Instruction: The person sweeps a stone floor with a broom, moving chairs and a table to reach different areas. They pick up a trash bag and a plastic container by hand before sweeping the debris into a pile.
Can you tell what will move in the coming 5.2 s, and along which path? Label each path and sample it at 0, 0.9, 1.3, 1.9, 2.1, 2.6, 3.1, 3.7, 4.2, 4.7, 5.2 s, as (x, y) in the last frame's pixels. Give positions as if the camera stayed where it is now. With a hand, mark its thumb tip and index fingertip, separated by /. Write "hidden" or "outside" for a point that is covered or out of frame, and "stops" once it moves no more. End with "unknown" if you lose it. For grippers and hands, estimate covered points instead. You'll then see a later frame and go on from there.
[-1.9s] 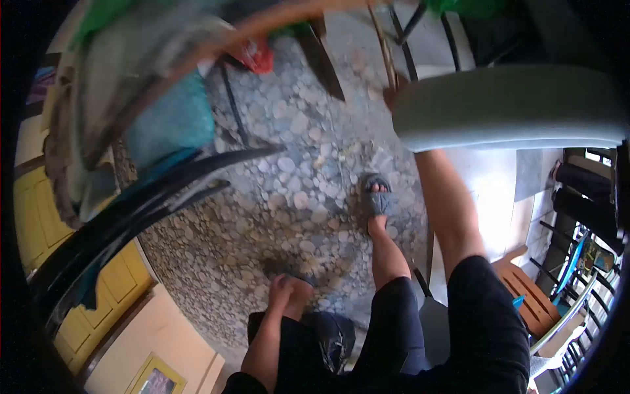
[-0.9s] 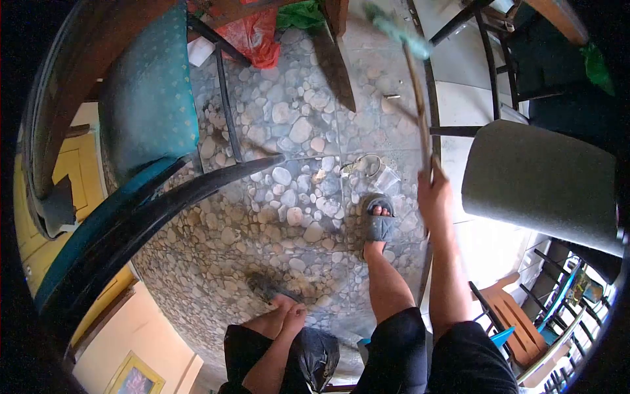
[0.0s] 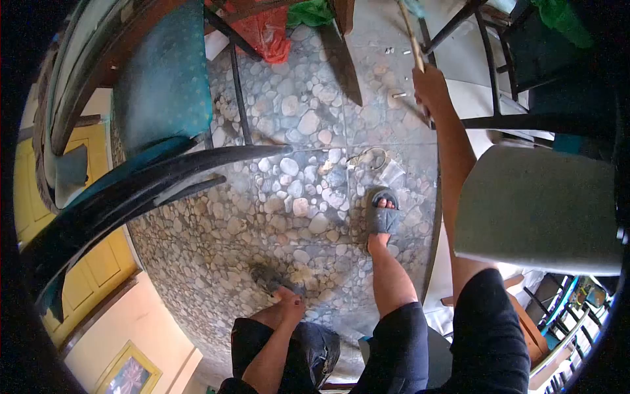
teal broom with white handle: (411, 34) (438, 98) (399, 180) (457, 294) (468, 272) (424, 267) (341, 289) (410, 326) (319, 281) (300, 281) (248, 263)
left hand: (302, 300)/(300, 296) (283, 320)/(283, 313) (262, 330)/(261, 318) (219, 356)/(217, 348) (235, 358)/(233, 350) (230, 361)/(228, 351) (230, 362)/(228, 352) (223, 359)/(223, 352) (222, 366)/(222, 360) (237, 379)/(239, 375) (281, 393)/(284, 389)
right hand: (416, 70)/(415, 77) (447, 214)/(453, 199) (392, 248)/(404, 231) (422, 341)/(434, 332) (437, 306)/(437, 303) (402, 316)/(412, 307) (330, 331)/(339, 324) (381, 347)/(379, 348) (296, 310)/(300, 306) (311, 320)/(315, 321) (261, 298)/(263, 295)

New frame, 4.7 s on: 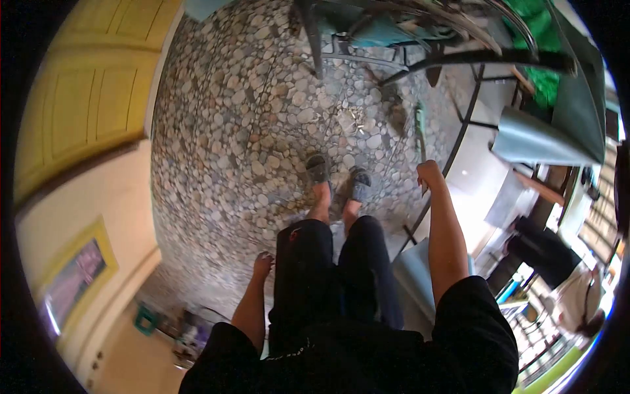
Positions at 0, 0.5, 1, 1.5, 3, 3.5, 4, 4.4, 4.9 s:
teal broom with white handle: (421, 143) (369, 129) (234, 168) (239, 147) (158, 184) (146, 220) (183, 235) (183, 272) (186, 278)
clear plastic cup: (418, 180) (418, 180) (418, 180) (418, 180) hidden hidden hidden (196, 283) (271, 273)
left hand: (270, 255)/(269, 252) (287, 290)/(288, 287) (281, 286)/(283, 285) (286, 287)/(288, 285) unknown
right hand: (412, 173)/(413, 175) (357, 161)/(359, 159) (255, 181)/(259, 184) (249, 163)/(249, 163) (172, 203)/(175, 200) (154, 224)/(157, 224) (191, 241)/(192, 240) (192, 279)/(190, 278) (179, 266)/(179, 263)

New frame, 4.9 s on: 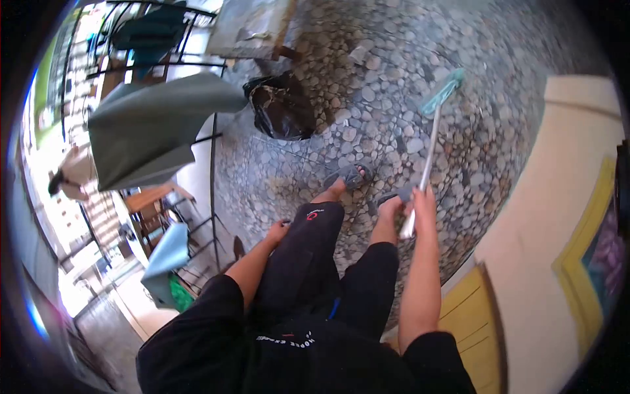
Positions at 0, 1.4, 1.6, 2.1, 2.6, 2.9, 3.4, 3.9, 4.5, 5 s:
teal broom with white handle: (433, 138) (358, 109) (356, 108) (288, 100) (252, 140) (215, 177) (252, 140) (222, 134) (317, 94) (252, 150)
black trash bag: (281, 106) (284, 103) (278, 102) (261, 131) (252, 193) (260, 208) stops
left hand: (289, 225)/(287, 221) (272, 101)/(266, 103) (258, 108)/(263, 112) (235, 165)/(241, 168) (225, 218)/(230, 223) (240, 233)/(244, 238) (243, 238)/(237, 237) (263, 219)/(264, 218) (316, 200)/(321, 202) (328, 197)/(331, 200)
right hand: (417, 187)/(418, 187) (393, 124)/(401, 122) (391, 124)/(401, 124) (308, 122)/(314, 122) (265, 152)/(271, 153) (227, 176)/(234, 171) (267, 136)/(280, 128) (236, 130)/(248, 123) (336, 99)/(351, 97) (268, 142)/(278, 136)

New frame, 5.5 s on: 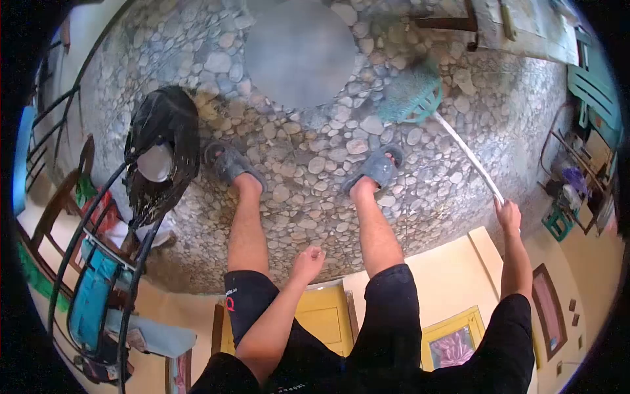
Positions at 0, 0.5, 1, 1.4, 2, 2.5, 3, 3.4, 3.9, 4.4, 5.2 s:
teal broom with white handle: (457, 139) (385, 21) (410, 121) outside outside outside (370, 31) (469, 163) (300, 148) (484, 169) (442, 170)
left hand: (324, 254)/(319, 252) (327, 246)/(323, 244) (330, 251)/(323, 247) (328, 247)/(322, 242) (320, 250)/(316, 247) (323, 250)/(319, 246) (327, 253)/(322, 251) (328, 257)/(324, 255) (314, 252)/(310, 249) (323, 259)/(317, 255) (313, 262)/(310, 258)
right hand: (497, 200)/(505, 206) (389, 37)/(393, 54) (419, 201)/(415, 214) (409, 72)/(407, 90) outside (436, 81)/(444, 99) (417, 96)/(427, 114) (492, 232)/(496, 244) (376, 189)/(392, 186) (517, 231)/(525, 238) (492, 222)/(503, 223)

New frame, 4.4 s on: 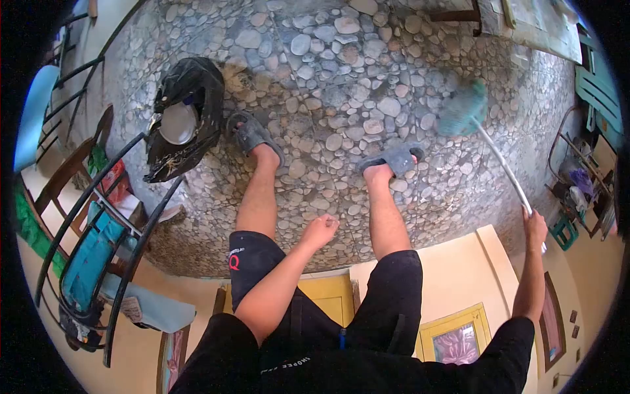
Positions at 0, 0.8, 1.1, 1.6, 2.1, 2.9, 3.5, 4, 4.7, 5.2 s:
teal broom with white handle: (492, 148) (453, 147) (479, 131) (309, 69) (522, 166) (427, 284) (535, 224) (559, 195) (587, 140) (576, 125)
left hand: (338, 222)/(331, 220) (327, 226)/(324, 224) (324, 226)/(321, 225) (321, 220)/(319, 218) (343, 230)/(332, 228) (466, 109)/(451, 101) (487, 54)/(468, 45) (469, 38)/(446, 30) (493, 114)/(469, 103) (469, 183)/(451, 181)
right hand: (526, 208)/(534, 217) (501, 197)/(512, 200) (528, 202)/(540, 206) (373, 94)/(393, 101) (537, 208)/(540, 216) (417, 303)/(412, 304) (530, 238)/(529, 236) (557, 205)/(557, 206) (581, 169)/(575, 169) (570, 146)/(565, 151)

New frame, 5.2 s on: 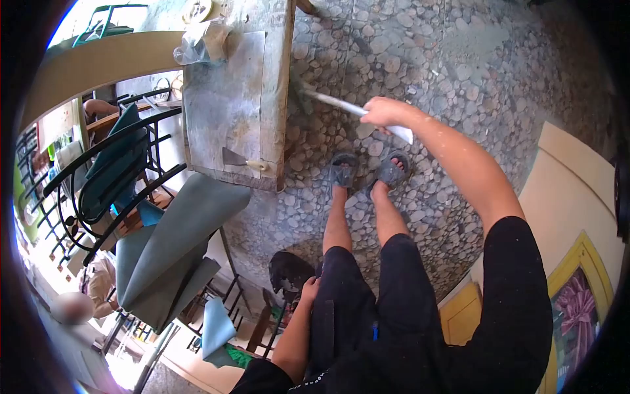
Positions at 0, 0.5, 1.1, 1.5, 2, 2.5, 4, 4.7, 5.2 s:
teal broom with white handle: (337, 102) (444, 86) (442, 131) (474, 97) (446, 260) (373, 309) (518, 240) (473, 286) (485, 281)
left hand: (320, 278)/(319, 279) (317, 273)/(318, 274) (318, 270)/(317, 270) (313, 260)/(314, 261) (285, 247)/(283, 245) (313, 228)/(307, 225) (336, 179)/(332, 176) (417, 259)/(416, 251) (430, 258)/(427, 246)
right hand: (366, 121)/(377, 127) (476, 132)/(479, 135) (472, 153)/(479, 161) (506, 139)/(507, 137) (428, 301)/(435, 292) (361, 312)/(359, 312) (503, 262)/(497, 266) (461, 286)/(459, 285) (465, 298)/(459, 297)

